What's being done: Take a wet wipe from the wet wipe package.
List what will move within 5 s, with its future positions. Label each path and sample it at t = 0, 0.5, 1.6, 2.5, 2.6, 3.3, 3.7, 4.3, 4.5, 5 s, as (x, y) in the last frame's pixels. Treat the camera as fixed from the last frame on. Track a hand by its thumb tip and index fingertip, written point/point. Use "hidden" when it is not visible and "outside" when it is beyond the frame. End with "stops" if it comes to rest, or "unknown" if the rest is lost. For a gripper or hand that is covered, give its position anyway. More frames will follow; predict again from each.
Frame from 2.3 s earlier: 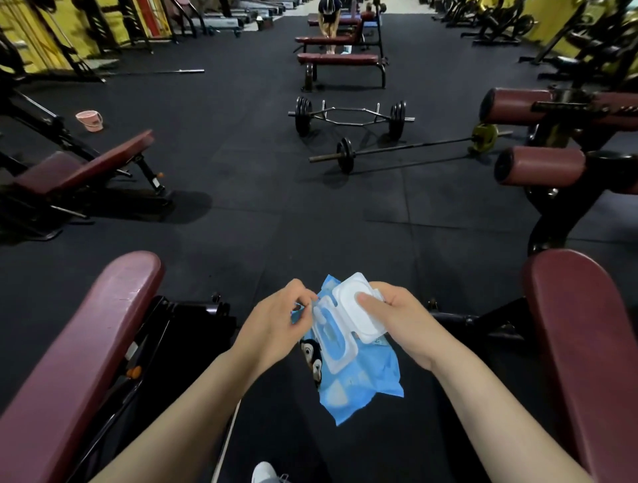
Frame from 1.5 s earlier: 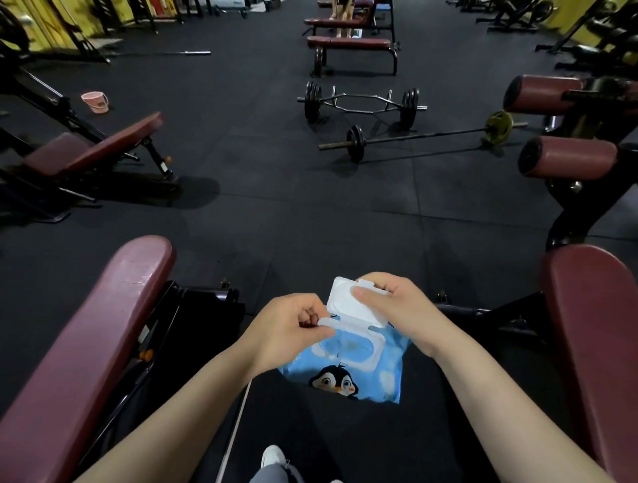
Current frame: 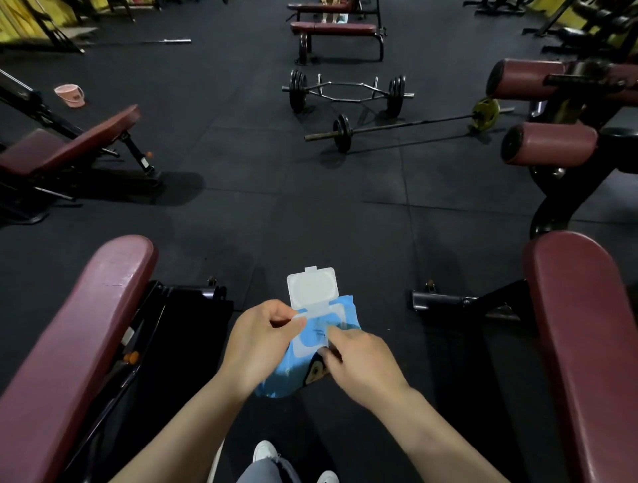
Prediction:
blue wet wipe package: (308, 345) (314, 323) (298, 334) (286, 345) (284, 345) (274, 360) (272, 363) (275, 367) (276, 369) (277, 373)
left hand: (300, 317)/(299, 322) (300, 313)/(286, 278) (294, 327)/(289, 325) (286, 334)/(281, 333) (284, 334)/(278, 332) (274, 350)/(272, 344) (275, 351)/(272, 345) (274, 354)/(272, 346) (276, 356)/(273, 351) (278, 356)/(273, 355)
right hand: (321, 342)/(330, 347) (327, 327)/(334, 337) (334, 341)/(334, 337) (317, 329)/(324, 332) (313, 331)/(315, 335) (306, 349)/(303, 349) (306, 346)/(318, 349) (312, 340)/(318, 343) (310, 350)/(312, 348) (311, 355)/(317, 354)

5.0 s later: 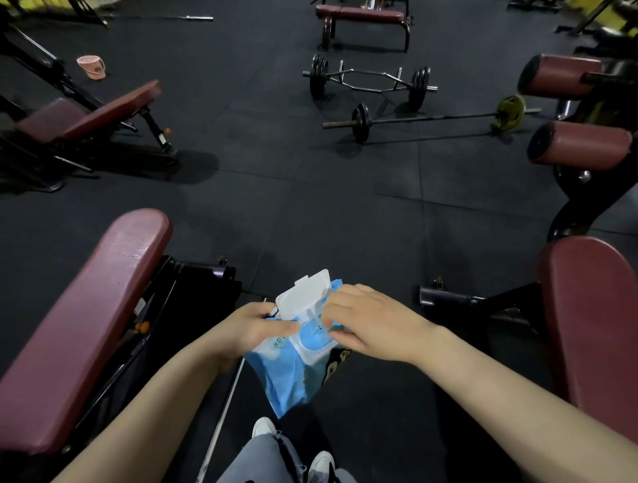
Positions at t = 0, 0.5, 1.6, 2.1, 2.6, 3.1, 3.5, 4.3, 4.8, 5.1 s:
blue wet wipe package: (296, 346) (301, 352) (311, 342) (309, 344) (315, 338) (309, 339) (310, 329) (314, 323) (309, 320) (307, 318)
white wet wipe: hidden hidden (337, 312) (334, 319) (340, 308) (334, 319) (336, 298) (334, 295) (348, 316) (344, 307)
left hand: (299, 329)/(291, 329) (300, 336)/(294, 337) (311, 333)/(307, 326) (310, 334)/(309, 328) (311, 327)/(310, 321) (306, 330)/(306, 324) (304, 320)/(303, 312) (305, 317)/(301, 311) (304, 313)/(299, 308) (297, 311)/(296, 305)
right hand: (331, 331)/(336, 330) (342, 330)/(339, 330) (348, 297)/(351, 297) (343, 319)/(351, 322) (354, 292)/(359, 299) (338, 323)/(333, 316) (349, 280)/(351, 288) (346, 264)/(361, 286) (348, 296)/(360, 306) (350, 293)/(348, 302)

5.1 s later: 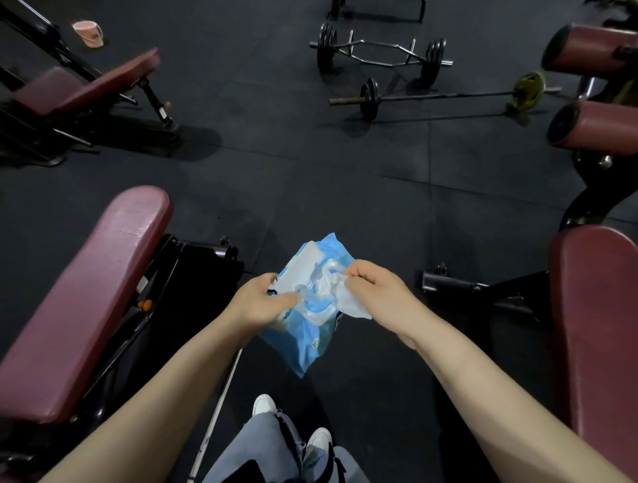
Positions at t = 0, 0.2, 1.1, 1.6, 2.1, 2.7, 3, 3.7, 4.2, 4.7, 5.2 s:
blue wet wipe package: (308, 306) (308, 308) (305, 314) (312, 316) (319, 328) (315, 310) (316, 312) (322, 319) (329, 318) stops
white wet wipe: (347, 297) (350, 300) (346, 294) (363, 273) (426, 180) (371, 342) (360, 347) (361, 309) (361, 318) (368, 304) (362, 327)
left hand: (297, 299)/(296, 292) (296, 301)/(296, 295) (298, 308)/(297, 301) (303, 308)/(303, 300) (315, 324)/(305, 317) (303, 308)/(305, 300) (304, 311)/(301, 299) (303, 280)/(307, 292) (313, 279)/(310, 293) (318, 277)/(320, 291) (310, 277)/(323, 285)
right hand: (353, 282)/(351, 291) (351, 287)/(349, 293) (343, 265)/(352, 281) (372, 232)/(376, 245) (447, 113)/(452, 140) (334, 293)/(356, 309) (336, 297)/(336, 308) (347, 301)/(348, 284) (350, 307)/(357, 327) (348, 295)/(357, 301) (330, 326)/(333, 302)

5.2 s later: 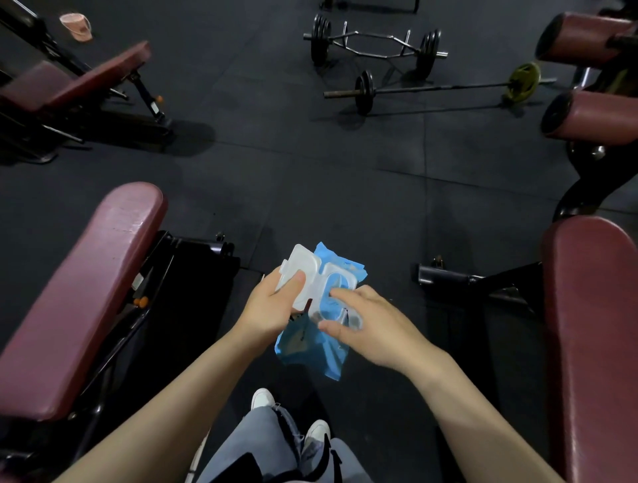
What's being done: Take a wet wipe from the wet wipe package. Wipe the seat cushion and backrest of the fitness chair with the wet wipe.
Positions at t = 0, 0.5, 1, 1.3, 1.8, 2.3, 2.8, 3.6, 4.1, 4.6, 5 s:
blue wet wipe package: (320, 313) (321, 319) (332, 313) (323, 314) (313, 318) (301, 333) (298, 343) (304, 336) (315, 358) stops
white wet wipe: (354, 319) (362, 356) (362, 354) (360, 343) (354, 351) (352, 375) (339, 389) (340, 373) (378, 383) (342, 378) (274, 320)
left hand: (302, 270)/(315, 278) (306, 281)/(322, 284) (336, 326)/(337, 281) (312, 300)/(324, 272) (307, 310)/(304, 301) (296, 323)/(296, 315) (296, 323)/(296, 317) (300, 317)/(297, 309) (274, 353)/(272, 341) (299, 364)/(302, 354) (264, 321)/(267, 310)
right hand: (322, 318)/(326, 294) (337, 296)/(349, 295) (345, 297)/(351, 308) (349, 286)/(343, 298) (328, 304)/(336, 301) (321, 330)/(323, 314) (320, 336)/(322, 332) (323, 327)/(325, 323) (361, 347)/(356, 338) (348, 358)/(333, 344) (265, 299)/(261, 290)

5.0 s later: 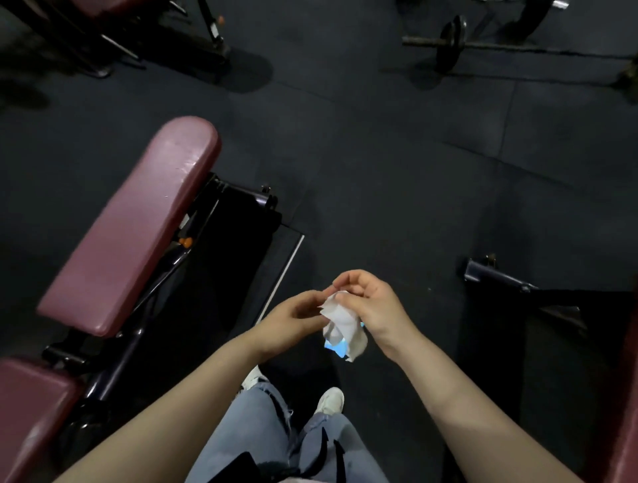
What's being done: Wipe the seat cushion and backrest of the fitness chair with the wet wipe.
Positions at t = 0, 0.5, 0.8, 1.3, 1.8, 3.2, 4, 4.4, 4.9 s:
white wet wipe: (344, 323) (182, 243) (91, 226) (72, 180) (113, 122) (109, 83) (131, 97) (138, 112) (146, 107)
left hand: (332, 321)/(335, 307) (156, 228)/(153, 234) (65, 200)/(83, 203) (39, 179)/(47, 177) (61, 129)/(81, 130) (95, 96)/(95, 87) (112, 97)/(117, 99) (114, 112)/(122, 116) (143, 103)/(135, 109)
right hand: (339, 298)/(335, 287) (205, 216)/(203, 205) (79, 202)/(111, 210) (84, 165)/(86, 166) (146, 99)/(142, 102) (115, 77)/(113, 77) (141, 101)/(141, 104) (152, 109)/(157, 113) (146, 109)/(150, 108)

